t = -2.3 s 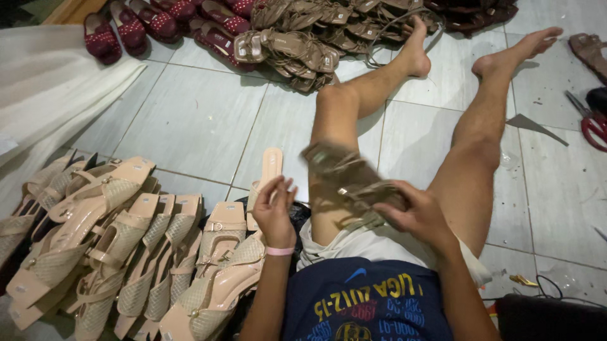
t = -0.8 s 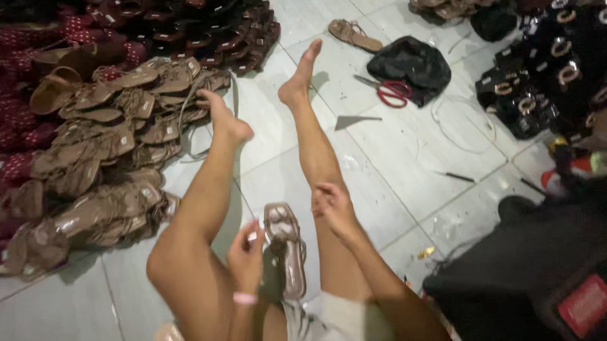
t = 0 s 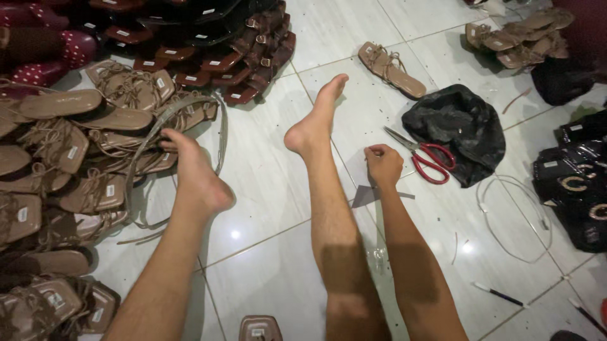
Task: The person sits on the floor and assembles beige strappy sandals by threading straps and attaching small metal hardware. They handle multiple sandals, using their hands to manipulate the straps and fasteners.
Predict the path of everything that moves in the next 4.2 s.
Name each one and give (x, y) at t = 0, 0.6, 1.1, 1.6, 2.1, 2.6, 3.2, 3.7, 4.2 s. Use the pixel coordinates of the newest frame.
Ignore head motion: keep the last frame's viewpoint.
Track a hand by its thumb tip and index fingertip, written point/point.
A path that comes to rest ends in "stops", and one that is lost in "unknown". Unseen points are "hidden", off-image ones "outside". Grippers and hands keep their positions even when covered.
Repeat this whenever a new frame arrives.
brown strappy sandal with bows: (260, 331) (260, 331) outside outside outside outside outside outside outside
left hand: (159, 126)/(178, 144) (131, 129)/(157, 143) (143, 124)/(170, 138) (172, 128)/(173, 152) (202, 284)/(191, 252) outside outside outside outside
right hand: (361, 138)/(368, 140) (356, 200)/(357, 195) (373, 159)/(379, 153) (373, 105)/(378, 105) (381, 196)/(375, 197) outside outside outside outside

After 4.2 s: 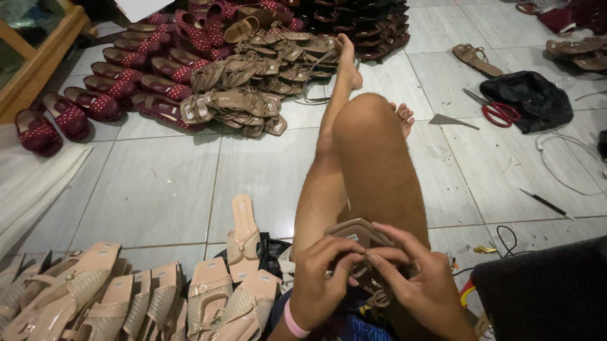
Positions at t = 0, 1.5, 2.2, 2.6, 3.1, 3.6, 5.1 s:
brown strappy sandal with bows: (368, 279) (358, 274) (361, 263) (359, 269) (357, 266) (378, 271) (355, 260)
small gold metal fastener: (413, 218) (357, 265) hidden hidden hidden hidden (362, 266)
left hand: (356, 257)/(361, 251) (351, 263)/(349, 259) (346, 309)/(341, 318) (354, 332)/(351, 338) (352, 290)/(353, 288) (316, 235)/(315, 231) (354, 262)/(355, 260)
right hand: (375, 261)/(378, 227) (375, 269)/(380, 260) (373, 263)/(378, 255) (373, 273)/(379, 263) (374, 270)/(379, 261) (383, 264)/(387, 254) (368, 274)/(375, 262)

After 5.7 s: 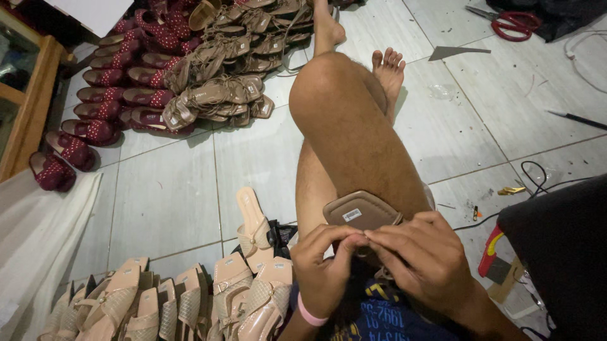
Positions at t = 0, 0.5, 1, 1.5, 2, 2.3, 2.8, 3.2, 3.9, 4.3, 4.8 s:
brown strappy sandal with bows: (366, 223) (364, 222) (358, 218) (395, 256) (398, 258) (399, 256) (403, 258) (402, 259) (406, 258) stops
left hand: (358, 235)/(356, 233) (356, 236)/(354, 237) (345, 233)/(345, 233) (358, 224)/(358, 222) (360, 230)/(362, 223) (359, 227)/(363, 220) (357, 226)/(361, 218) (355, 229)/(361, 220) (361, 228)/(364, 222) (364, 228)/(366, 222) (366, 230)/(368, 224)
right hand: (372, 244)/(372, 232) (373, 249)/(371, 235) (363, 245)/(365, 232) (376, 234)/(375, 223) (376, 233)/(377, 224) (377, 228)/(378, 219) (376, 236)/(378, 223) (377, 231)/(379, 222) (383, 237)/(378, 227) stops

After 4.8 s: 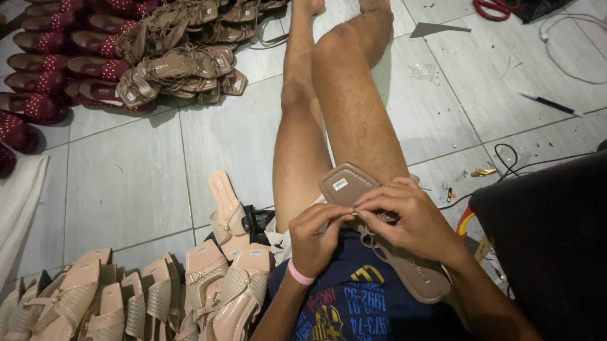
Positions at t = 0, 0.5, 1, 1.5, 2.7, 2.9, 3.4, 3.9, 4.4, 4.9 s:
small gold metal fastener: (354, 213) (351, 207) (349, 206) (347, 208) (343, 206) (342, 206) (343, 206) (338, 196) (342, 198) (343, 198)
left hand: (345, 213)/(346, 207) (343, 208)/(344, 203) (343, 209)/(343, 200) (342, 213)/(341, 201) (338, 209)/(338, 203) (338, 209)/(339, 204) (338, 208)/(339, 203) (335, 204)/(335, 191) stops
right hand: (363, 219)/(360, 211) (359, 218)/(358, 205) (359, 214)/(360, 201) (358, 215)/(357, 204) (355, 219)/(354, 203) (355, 215)/(352, 204) (351, 210)/(353, 203) (352, 210)/(348, 195) (352, 203)/(352, 195) (352, 209)/(347, 184)

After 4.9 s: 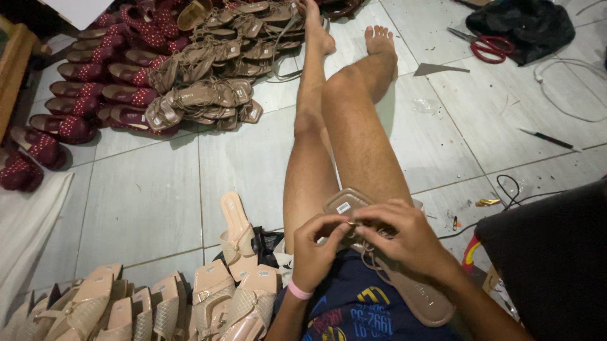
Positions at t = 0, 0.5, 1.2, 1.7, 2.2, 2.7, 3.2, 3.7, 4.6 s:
small gold metal fastener: (352, 224) hidden hidden hidden hidden hidden (344, 208) stops
left hand: (346, 227)/(347, 217) (355, 233)/(345, 200) (358, 232)/(347, 200) (346, 218)/(348, 209) (342, 211)/(345, 203) stops
right hand: (360, 234)/(356, 210) (388, 219)/(377, 201) (370, 213)/(358, 207) (364, 206)/(362, 200) (364, 207)/(360, 200) (363, 205)/(357, 197) (352, 222)/(351, 212) stops

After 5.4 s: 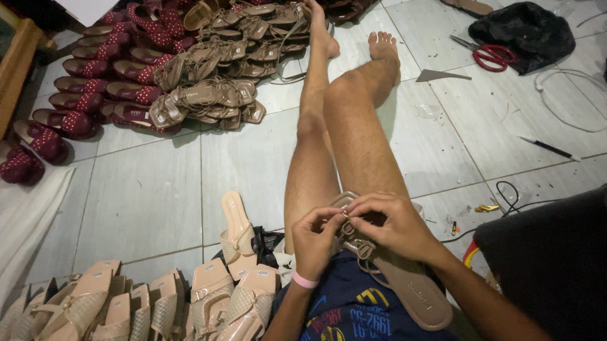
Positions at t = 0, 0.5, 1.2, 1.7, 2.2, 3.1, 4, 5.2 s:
left hand: (341, 216)/(342, 211) (338, 216)/(338, 204) (355, 230)/(345, 200) (360, 222)/(347, 200) (362, 223)/(346, 203) (357, 224)/(359, 212) (358, 233)/(355, 213) (358, 224)/(353, 211)
right hand: (354, 224)/(351, 216) (369, 206)/(361, 199) (362, 215)/(356, 208) (358, 206)/(358, 203) (362, 202)/(363, 200) (377, 196)/(371, 193) (385, 216)/(382, 206) (377, 218)/(375, 206)

